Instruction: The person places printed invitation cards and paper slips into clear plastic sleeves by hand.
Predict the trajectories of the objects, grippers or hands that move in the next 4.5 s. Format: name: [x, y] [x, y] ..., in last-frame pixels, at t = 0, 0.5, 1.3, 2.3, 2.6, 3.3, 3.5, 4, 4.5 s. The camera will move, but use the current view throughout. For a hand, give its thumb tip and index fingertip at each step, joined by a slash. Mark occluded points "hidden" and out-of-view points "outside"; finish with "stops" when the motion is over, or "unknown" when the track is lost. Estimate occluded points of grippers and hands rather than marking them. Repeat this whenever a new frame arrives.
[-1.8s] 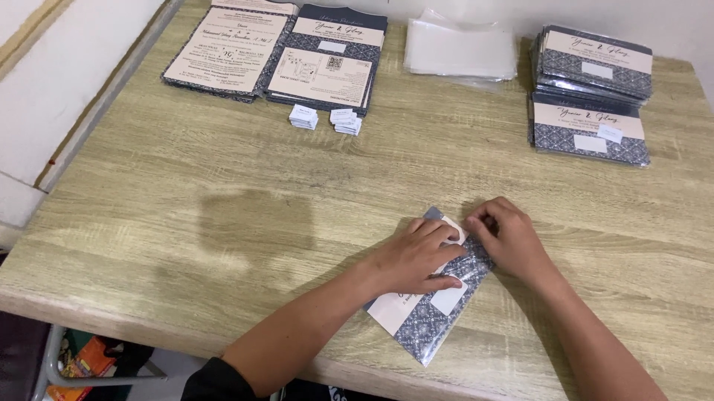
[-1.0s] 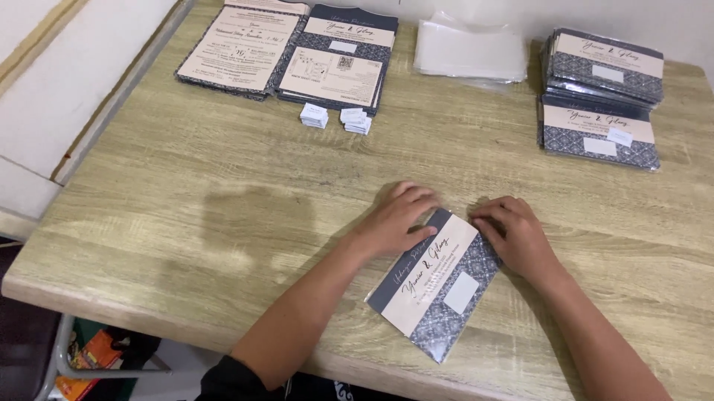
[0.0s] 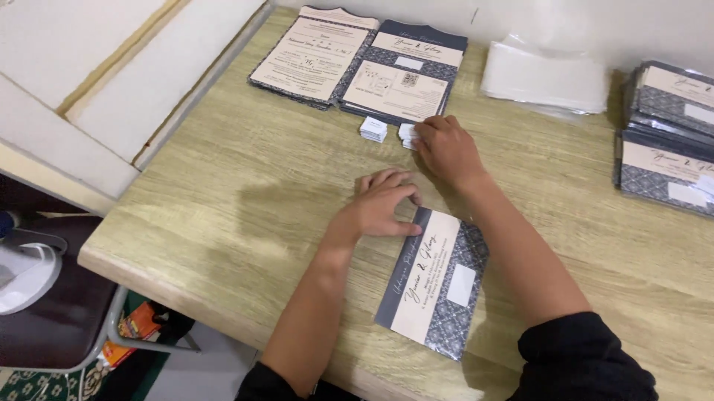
folded invitation in clear sleeve: [434, 282] [431, 279] [434, 281] [449, 302] [450, 302] [449, 301] [458, 296] [477, 283] [460, 297]
small white paper slip: [408, 131] [407, 133] [444, 164] [507, 251] [499, 259] [493, 273] [503, 267] [517, 275] [486, 299]
left hand: [424, 233]/[417, 206] [422, 230]/[415, 204] [431, 232]/[427, 206] [488, 277]/[494, 256] [489, 278]/[494, 252] [489, 278]/[498, 242] [497, 278]/[505, 231] [499, 246]/[501, 231] [480, 244]/[471, 190]
right hand: [417, 143]/[417, 130] [421, 143]/[422, 142] [459, 168]/[457, 161] [501, 257]/[507, 241] [511, 252]/[509, 237] [502, 262]/[504, 242] [519, 253]/[523, 233] [555, 242]/[586, 223] [521, 247]/[524, 243]

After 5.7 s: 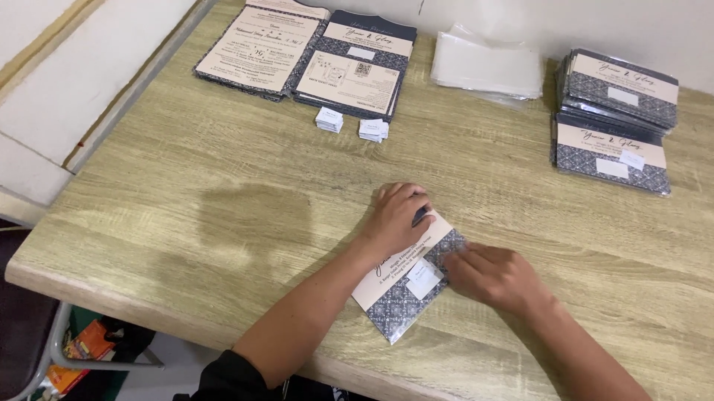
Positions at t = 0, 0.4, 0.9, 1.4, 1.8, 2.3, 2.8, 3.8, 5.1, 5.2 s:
folded invitation in clear sleeve: [409, 271] [409, 270] [410, 272] [416, 284] [408, 287] [410, 281] [453, 226] [593, 155] [614, 156] [614, 156]
small white paper slip: [421, 274] [421, 274] [420, 277] [424, 293] [421, 298] [420, 293] [452, 260] [577, 170] [602, 168] [602, 168]
left hand: [431, 221]/[428, 212] [429, 219]/[428, 210] [430, 220]/[431, 205] [437, 226]/[431, 203] [405, 203]/[411, 195] [434, 237]/[426, 219] [429, 219]/[416, 195] [406, 184]/[399, 174] [390, 160]/[388, 166] [388, 166]/[390, 168]
right hand: [453, 266]/[453, 265] [457, 242]/[465, 223] [466, 255]/[470, 222] [449, 252]/[456, 231] [453, 292]/[442, 240] [451, 267]/[452, 216] [499, 222]/[505, 195] [646, 167]/[661, 152] [575, 190]/[572, 184] [576, 190]/[574, 182]

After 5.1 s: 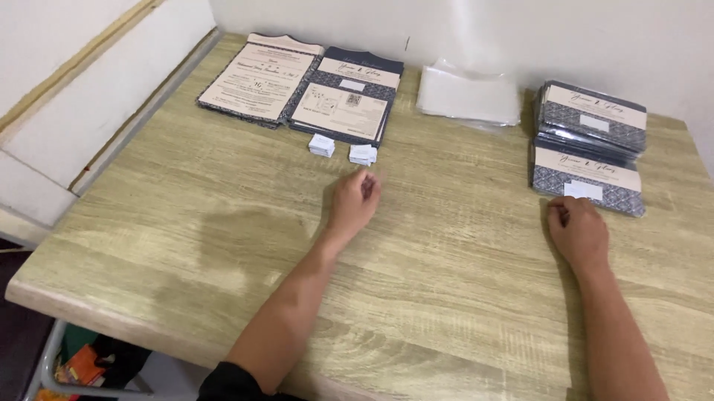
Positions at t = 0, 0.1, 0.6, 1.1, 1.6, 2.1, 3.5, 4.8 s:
unfolded navy and cream invitation card: [347, 95] [347, 95] [347, 95] [349, 92] [373, 35] [377, 197] [299, 256] [296, 254]
empty clear plastic sleeve: [470, 95] [470, 95] [470, 95] [470, 95] [470, 95] [470, 95] [470, 95] [465, 207]
left hand: [378, 183]/[376, 188] [376, 188]/[378, 191] [381, 126]/[371, 124] [377, 134]/[375, 136] [354, 46]/[347, 22] [352, 314]/[387, 274] [365, 262]/[355, 218] [360, 249]/[360, 217]
right hand: [555, 211]/[553, 205] [556, 211]/[554, 204] [555, 209]/[553, 207] [550, 212]/[552, 206] [555, 209]/[553, 207] [556, 209]/[553, 206] [498, 149]/[497, 137] [486, 245]/[479, 241]

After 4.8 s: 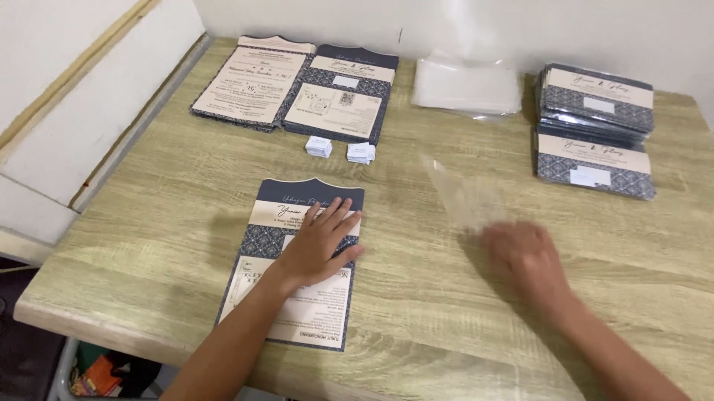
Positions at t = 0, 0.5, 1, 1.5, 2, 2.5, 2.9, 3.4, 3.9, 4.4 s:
empty clear plastic sleeve: [469, 200] [454, 265] [445, 260] [446, 259] [448, 260] [456, 280] [451, 256] [459, 261] [455, 271] [459, 277]
left hand: [363, 250]/[362, 217] [366, 249]/[370, 217] [408, 262]/[401, 240] [403, 252]/[396, 240] [401, 247]/[398, 229] [416, 267]/[414, 262] [394, 236]/[393, 228] [394, 246]/[391, 252] [390, 247]/[386, 253] [411, 252]/[392, 244]
right hand: [492, 238]/[485, 234] [485, 314]/[475, 293] [458, 288]/[450, 255] [454, 288]/[450, 256] [460, 281]/[454, 264] [506, 268]/[472, 276] [506, 284]/[493, 249] [505, 282]/[500, 245] [514, 282]/[507, 249] [505, 298]/[489, 255]

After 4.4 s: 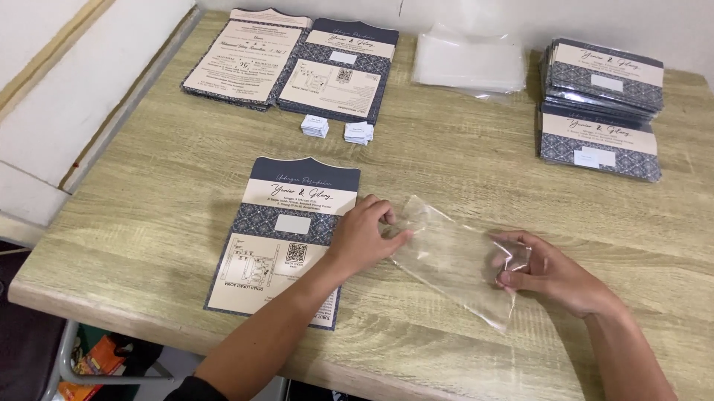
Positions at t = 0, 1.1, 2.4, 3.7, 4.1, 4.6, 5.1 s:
empty clear plastic sleeve: [459, 260] [459, 267] [446, 249] [456, 222] [461, 221] [468, 226] [472, 222]
left hand: [410, 234]/[390, 227] [390, 227]/[387, 222] [383, 204]/[380, 216] [405, 251]/[403, 249] [406, 254]/[410, 250] [410, 259]/[412, 257] [412, 249]/[415, 245]
right hand: [504, 280]/[489, 238] [513, 270]/[498, 238] [516, 250]/[504, 253] [519, 244]/[516, 230] [495, 257]/[498, 220] [515, 244]/[509, 221] [514, 250]/[514, 219]

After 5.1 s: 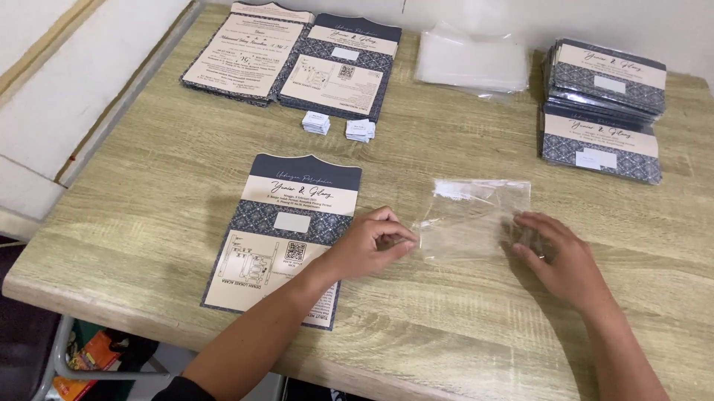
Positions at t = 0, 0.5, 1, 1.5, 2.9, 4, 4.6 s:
unfolded navy and cream invitation card: [287, 236] [287, 236] [287, 236] [287, 236] [287, 236] [284, 237] [364, 273]
empty clear plastic sleeve: [473, 221] [460, 232] [463, 233] [463, 237] [478, 254] [546, 252] [540, 249]
left hand: [413, 247]/[416, 243] [405, 251]/[404, 242] [408, 258]/[407, 235] [412, 269]/[414, 242] [423, 287]/[427, 248] [370, 213]/[364, 199] [377, 225]/[383, 208]
right hand: [514, 249]/[515, 218] [520, 254]/[514, 224] [531, 255]/[524, 225] [522, 250]/[518, 219] [505, 267]/[508, 217] [485, 272]/[483, 243] [514, 243]/[514, 227]

